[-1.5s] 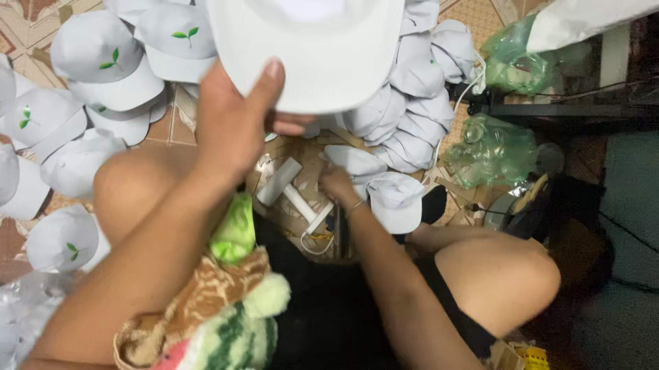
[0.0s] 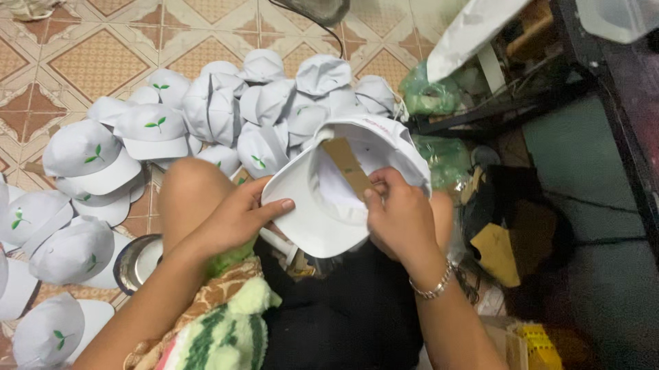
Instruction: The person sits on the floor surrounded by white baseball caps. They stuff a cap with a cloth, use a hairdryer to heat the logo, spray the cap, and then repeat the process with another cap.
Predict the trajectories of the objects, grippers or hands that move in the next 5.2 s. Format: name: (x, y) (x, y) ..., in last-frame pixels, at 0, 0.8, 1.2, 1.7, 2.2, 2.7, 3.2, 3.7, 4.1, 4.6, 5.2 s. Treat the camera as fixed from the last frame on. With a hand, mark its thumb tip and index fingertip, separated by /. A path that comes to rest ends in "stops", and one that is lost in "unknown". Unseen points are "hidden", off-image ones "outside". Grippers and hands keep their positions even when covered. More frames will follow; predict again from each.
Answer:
white cap with green sprout logo: (345, 185) (344, 233) (343, 235) (341, 240) (342, 233) (343, 238) (316, 236) (317, 230) (312, 236) (313, 242) (307, 244)
brown cardboard strip: (348, 168) (343, 233) (336, 242) (335, 249) (333, 236) (323, 239) (310, 250) (313, 243) (314, 250) (311, 246) hidden
left hand: (289, 204)/(299, 190) (299, 239)/(307, 229) (297, 236)/(303, 227) (297, 242)/(300, 234) (298, 237)/(300, 224) (302, 257)/(299, 245) (283, 237)/(275, 194) (289, 237)/(278, 186) (284, 246)/(280, 211) (262, 240)/(292, 204) (287, 275)/(283, 262)
right hand: (367, 195)/(372, 183) (332, 231)/(334, 223) (332, 235)/(331, 222) (329, 244)/(332, 226) (330, 246)/(335, 238) (331, 258)/(335, 253) (326, 262)/(331, 247) (334, 242)/(385, 213) (341, 246)/(389, 211) (345, 229)/(341, 209) (311, 290)/(306, 251)

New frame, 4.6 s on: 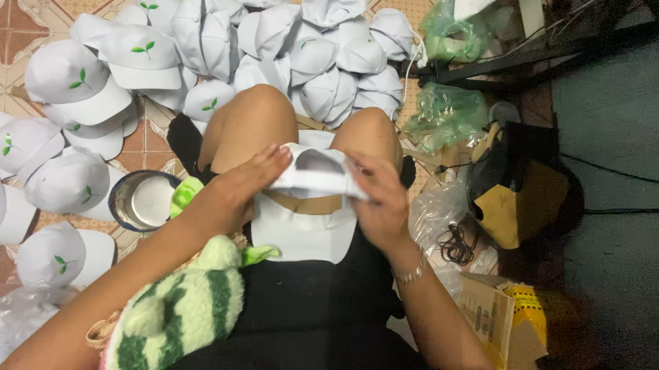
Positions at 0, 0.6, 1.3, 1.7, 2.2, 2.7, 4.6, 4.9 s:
white cap with green sprout logo: (309, 200) (304, 201) (296, 194) (277, 199) (295, 194) (305, 187) hidden hidden
white cap with green sprout logo: hidden hidden hidden hidden hidden hidden (307, 150) (330, 143)
folded white caps: hidden hidden hidden hidden hidden hidden (298, 160) (313, 154)
left hand: (253, 194)/(288, 156) (279, 233)/(277, 218) (320, 236)/(326, 190) (266, 168)/(281, 153) (231, 131)/(278, 128) (240, 133)/(289, 136) unknown
right hand: (346, 189)/(344, 166) (304, 250)/(302, 209) (333, 212)/(352, 176) (375, 205)/(379, 172) (373, 174)/(325, 159) (374, 165)/(327, 153) (318, 159)/(320, 131) (334, 150)/(349, 125)

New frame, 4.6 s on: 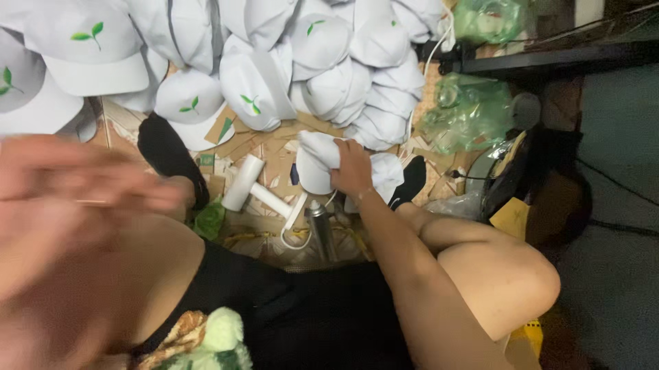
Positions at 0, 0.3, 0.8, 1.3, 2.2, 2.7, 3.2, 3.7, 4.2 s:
white cap with green sprout logo: (320, 159) (358, 169) (344, 203) (293, 151) (368, 189) (332, 139) (190, 28) (280, 310) (318, 350)
folded white caps: (312, 177) (342, 190) (339, 245) (375, 202) (368, 261) (368, 261) (368, 261) hidden hidden
watermelon plush toy: (201, 347) (201, 347) (201, 347) (201, 347) (201, 347) (201, 347) (214, 334) (402, 303) (338, 242)
right hand: (331, 170)/(337, 139) (363, 180)/(381, 148) (352, 209)/(359, 180) (373, 200)/(395, 182) (401, 212)/(400, 200) (350, 208)/(343, 184) outside outside/(344, 340) (381, 278)/(396, 256)

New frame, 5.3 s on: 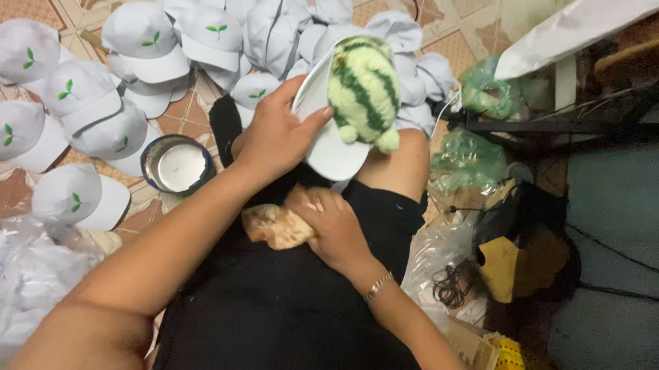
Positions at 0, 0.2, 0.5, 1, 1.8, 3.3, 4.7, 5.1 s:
white cap with green sprout logo: (338, 108) (325, 141) (331, 192) (337, 197) (340, 201) (341, 195) hidden (219, 31)
watermelon plush toy: (364, 90) (351, 122) (352, 168) (356, 161) (366, 162) (394, 175) hidden (271, 66)
brown patterned cloth: (280, 224) (384, 252) (425, 209) (339, 194) (356, 198) hidden hidden (229, 48)
lime green cloth: (215, 200) (215, 200) (215, 200) (215, 200) (215, 200) (215, 200) (215, 200) (238, 210)
left hand: (325, 114)/(318, 84) (301, 141)/(299, 113) (307, 190)/(308, 163) (308, 199)/(310, 185) (320, 227)/(314, 173) (329, 268)/(310, 264) unknown
right hand: (309, 235)/(297, 202) (391, 229)/(384, 206) (393, 203)/(421, 173) (337, 228)/(328, 196) (361, 222)/(365, 194) (351, 235)/(358, 227) (274, 204)/(270, 204) (236, 223)/(227, 220)

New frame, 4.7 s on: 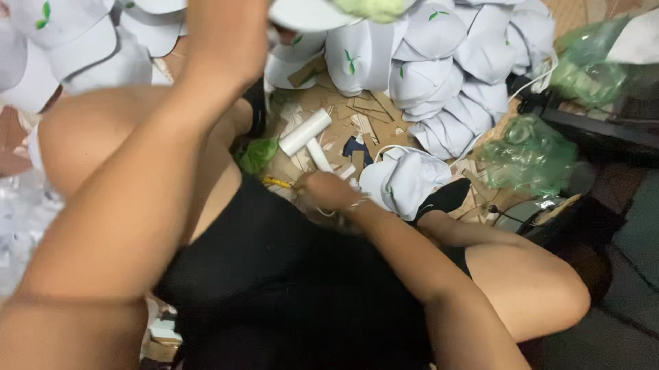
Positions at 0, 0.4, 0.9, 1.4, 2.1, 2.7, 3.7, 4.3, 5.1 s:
white cap with green sprout logo: hidden outside (388, 4) (387, 304) (378, 274) (395, 261) (394, 310) (399, 300) (423, 270)
watermelon plush toy: hidden outside (441, 21) (438, 149) (435, 291) hidden hidden hidden hidden
lime green cloth: (255, 156) (262, 175) (347, 200) (423, 294) (393, 267) (453, 296) (413, 328) outside hidden
right hand: (302, 193)/(298, 190) (257, 193)/(248, 186) (362, 211)/(366, 181) (391, 328)/(415, 301) (342, 286)/(347, 288) (380, 313)/(386, 311) (415, 288)/(442, 274) (384, 281)/(421, 257) (413, 315)/(418, 273)

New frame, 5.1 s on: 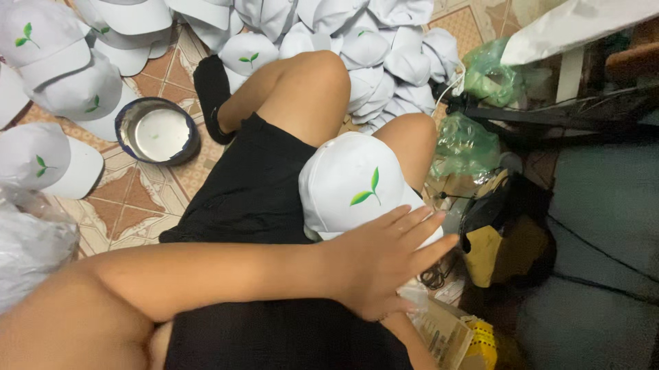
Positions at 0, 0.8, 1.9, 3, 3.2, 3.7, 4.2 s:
white cap with green sprout logo: (360, 193) (360, 188) (338, 165) (397, 126) (383, 100) (353, 4) outside
white handheld steamer dryer: hidden hidden hidden (326, 175) (304, 175) (284, 175) (298, 149)
left hand: (399, 298)/(447, 235) (368, 254)/(409, 205) (300, 208)/(277, 226) (321, 137)/(330, 120) (308, 126)/(347, 107) (322, 31)/(343, 10) outside
right hand: (366, 245)/(364, 213) (354, 209)/(343, 183) (316, 223)/(317, 208) (404, 154)/(463, 113) (400, 107)/(467, 85) (291, 182)/(295, 165) (297, 159)/(305, 145)

